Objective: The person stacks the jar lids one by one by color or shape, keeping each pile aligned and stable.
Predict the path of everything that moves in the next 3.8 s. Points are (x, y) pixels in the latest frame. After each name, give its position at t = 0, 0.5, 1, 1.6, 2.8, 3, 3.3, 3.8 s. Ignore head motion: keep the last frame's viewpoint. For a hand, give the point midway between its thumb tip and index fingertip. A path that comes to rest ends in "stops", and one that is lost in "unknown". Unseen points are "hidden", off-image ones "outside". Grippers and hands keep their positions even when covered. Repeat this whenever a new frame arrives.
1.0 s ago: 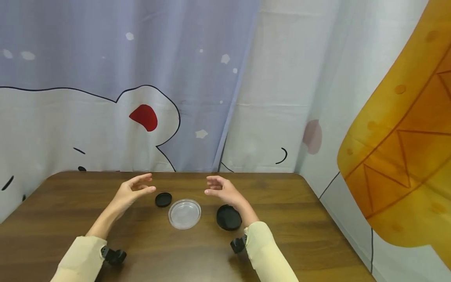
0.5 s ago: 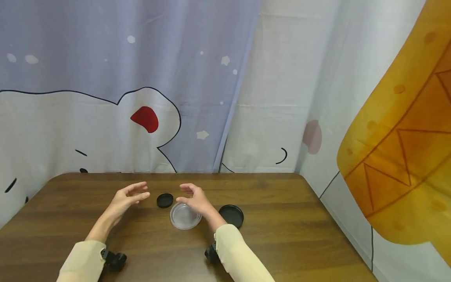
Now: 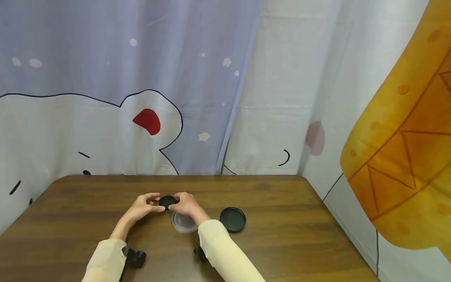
small black jar lid: (167, 202) (166, 202) (167, 202) (166, 193) (231, 197) (234, 202) (235, 207) (235, 213)
left hand: (161, 199) (162, 202) (162, 202) (162, 193) (226, 196) (229, 203) (230, 207) (231, 213)
right hand: (171, 200) (170, 200) (170, 200) (170, 191) (234, 195) (237, 200) (238, 204) (238, 210)

